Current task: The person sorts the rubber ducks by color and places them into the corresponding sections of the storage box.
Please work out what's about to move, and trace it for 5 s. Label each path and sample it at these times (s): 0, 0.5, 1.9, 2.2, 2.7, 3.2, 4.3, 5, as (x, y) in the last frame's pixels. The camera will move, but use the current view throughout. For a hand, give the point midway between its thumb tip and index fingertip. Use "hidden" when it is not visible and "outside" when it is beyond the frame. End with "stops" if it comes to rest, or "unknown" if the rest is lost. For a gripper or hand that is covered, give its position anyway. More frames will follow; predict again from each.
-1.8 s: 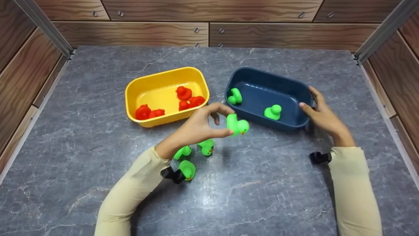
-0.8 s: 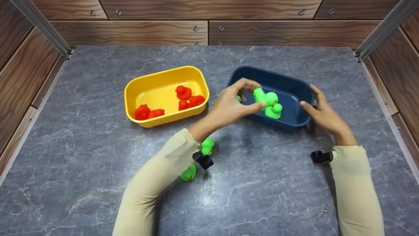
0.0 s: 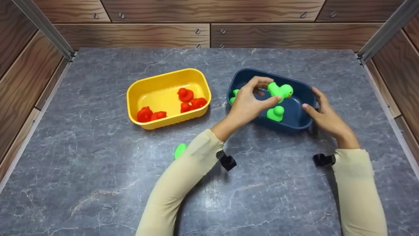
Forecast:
green rubber duck: (280, 91) (277, 83) (254, 108) stops
left hand: (281, 94) (279, 87) (265, 115) (257, 126) (236, 134) (223, 143) (216, 152) (220, 151)

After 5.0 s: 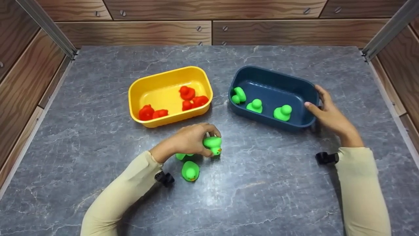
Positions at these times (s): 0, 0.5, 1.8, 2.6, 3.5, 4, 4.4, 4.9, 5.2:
green rubber duck: (213, 145) (219, 139) (255, 110) (273, 95) (279, 88) (270, 97) (262, 105) stops
left hand: (222, 149) (228, 143) (264, 114) (281, 99) (286, 92) (285, 91) (276, 94) (270, 108) (263, 127)

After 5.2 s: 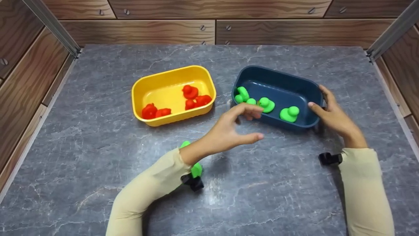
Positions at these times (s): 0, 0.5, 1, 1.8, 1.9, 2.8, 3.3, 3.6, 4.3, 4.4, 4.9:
green rubber duck: (196, 170) (196, 170) (196, 170) (196, 170) (196, 170) (194, 174) (201, 175) (205, 165) (228, 140) (231, 137) (249, 111)
left hand: (267, 126) (229, 140) (208, 157) (198, 171) (198, 171) (202, 176) (206, 175) (211, 166) (231, 143) (234, 140) (250, 116)

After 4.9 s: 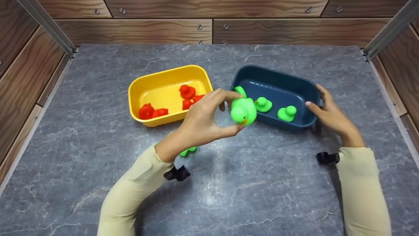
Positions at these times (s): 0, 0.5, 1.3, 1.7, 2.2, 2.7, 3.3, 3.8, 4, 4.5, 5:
green rubber duck: (244, 112) (262, 102) (288, 85) (279, 79) (275, 79) (292, 102) stops
left hand: (247, 116) (265, 107) (290, 90) (284, 85) (280, 84) (282, 81) (292, 101) (253, 119) (233, 127) (196, 153) (193, 153)

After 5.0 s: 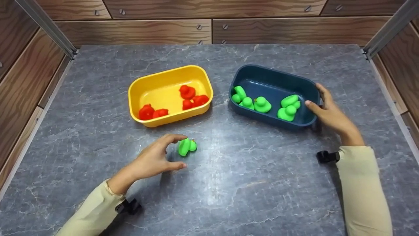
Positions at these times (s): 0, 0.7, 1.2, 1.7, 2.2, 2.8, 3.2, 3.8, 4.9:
green rubber duck: (187, 147) (187, 147) (187, 147) (193, 144) (219, 137) (255, 130) (274, 118) (289, 97) (297, 83)
left hand: (194, 154) (194, 151) (192, 151) (199, 148) (223, 141) (255, 135) (275, 124) (290, 103) (299, 90)

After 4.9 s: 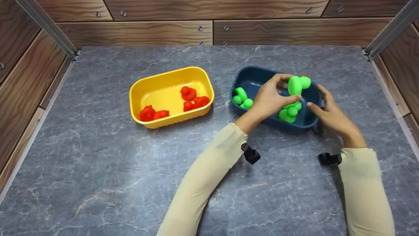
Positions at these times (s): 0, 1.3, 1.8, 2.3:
green rubber duck: (299, 85) (272, 111) stops
left hand: (300, 92) (284, 92) (236, 90) (195, 87)

